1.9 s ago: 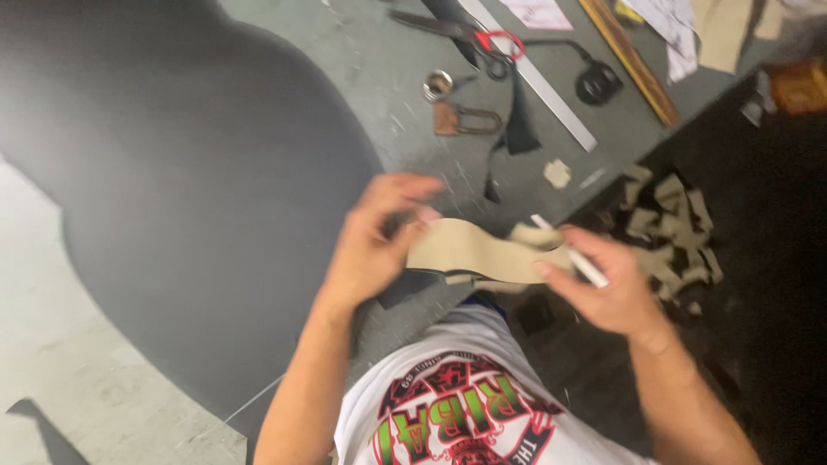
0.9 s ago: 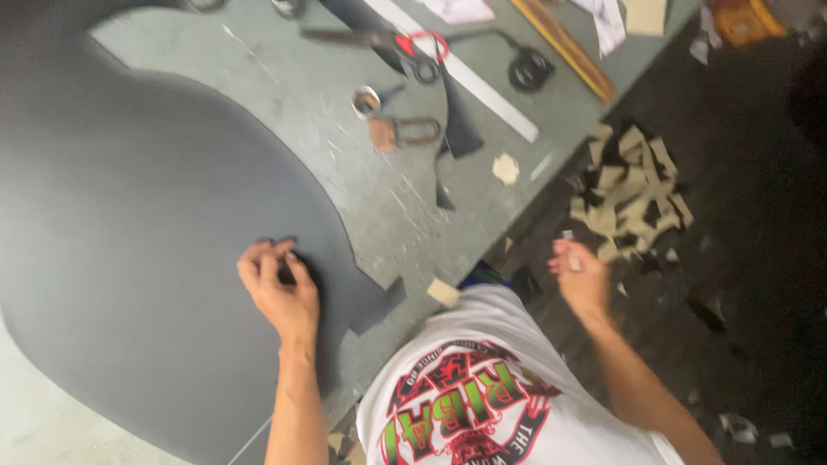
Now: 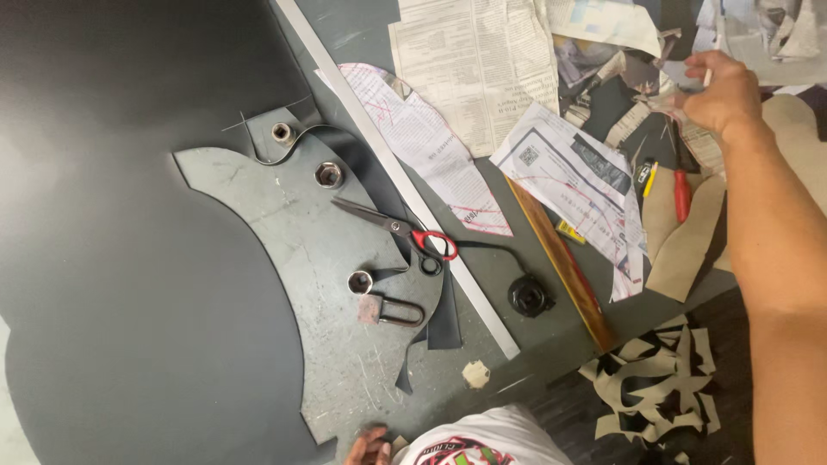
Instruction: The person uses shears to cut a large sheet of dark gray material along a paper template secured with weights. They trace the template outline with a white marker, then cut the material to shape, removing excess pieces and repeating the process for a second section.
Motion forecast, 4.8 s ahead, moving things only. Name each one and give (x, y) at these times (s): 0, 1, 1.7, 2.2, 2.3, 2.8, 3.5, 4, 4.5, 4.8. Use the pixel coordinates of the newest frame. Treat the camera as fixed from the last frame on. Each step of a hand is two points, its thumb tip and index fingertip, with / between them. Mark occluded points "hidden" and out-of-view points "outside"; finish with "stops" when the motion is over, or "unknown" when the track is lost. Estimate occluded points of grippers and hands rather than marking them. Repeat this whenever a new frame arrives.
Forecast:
white marker: (707, 78) hidden (253, 184) (275, 162) (278, 171) (332, 255) (343, 283) stops
curved red-edged paper template: hidden hidden (275, 248) (280, 243) (267, 248) (256, 281) (286, 288) (288, 283) (277, 292) (282, 295)
left hand: (388, 430)/(381, 417) (388, 391)/(380, 374) (333, 353)/(334, 327) (299, 339)/(302, 327) (296, 327)/(297, 317) (276, 342)/(258, 316) (317, 314)/(283, 274) (322, 313)/(286, 268) (293, 386)/(280, 366) (304, 405)/(284, 379)

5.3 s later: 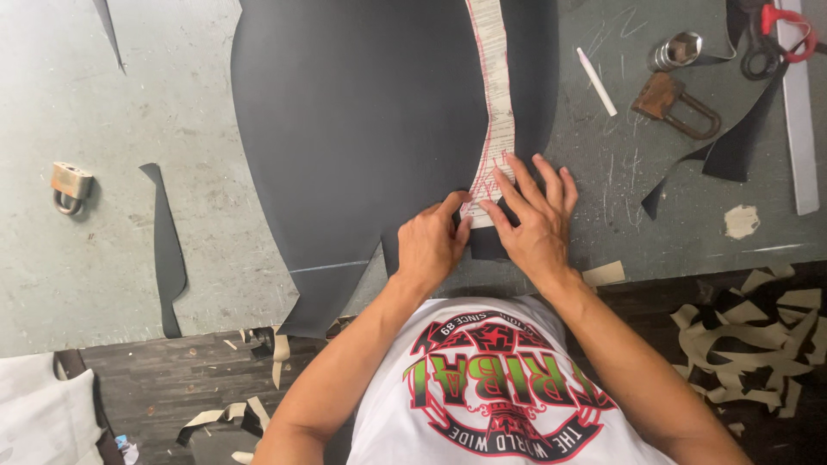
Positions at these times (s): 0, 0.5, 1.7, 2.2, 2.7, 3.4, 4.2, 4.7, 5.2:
curved red-edged paper template: (498, 81) (506, 83) (513, 88) (511, 90) (509, 85) (511, 75) (508, 48) (509, 56) (508, 61)
chrome socket weight: (677, 52) (677, 52) (658, 100) (581, 149) (510, 176) (499, 174) stops
left hand: (469, 221)/(468, 197) (467, 232)/(505, 153) (463, 235)/(507, 156) (464, 234)/(507, 153) (464, 232)/(502, 141) (461, 154)/(502, 112) (515, 27)/outside (513, 26)/outside (513, 20)/outside
right hand: (483, 206)/(496, 174) (489, 211)/(509, 174) (629, 119)/(666, 82) (568, 165)/(589, 126) (508, 194)/(518, 157) (478, 211)/(519, 142) (475, 207)/(514, 135) (480, 209)/(519, 135) (478, 212)/(518, 134)

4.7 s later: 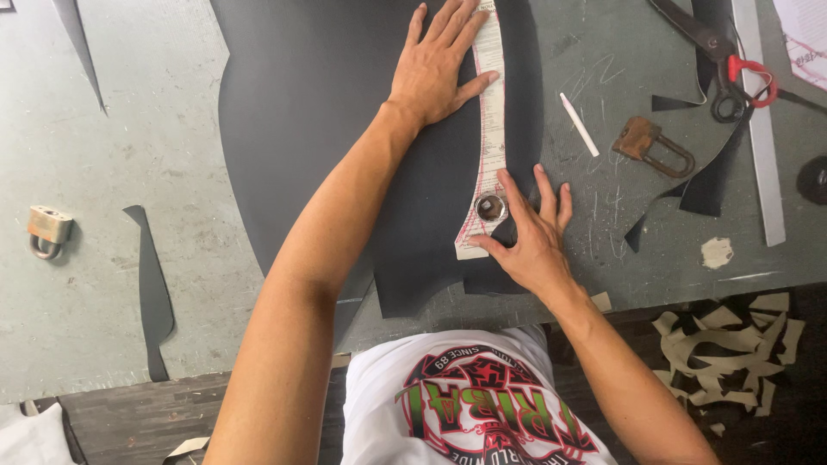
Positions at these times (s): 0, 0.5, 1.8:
left hand: (494, 78)/(481, 11) (493, 73)/(472, 16) (488, 79)/outside

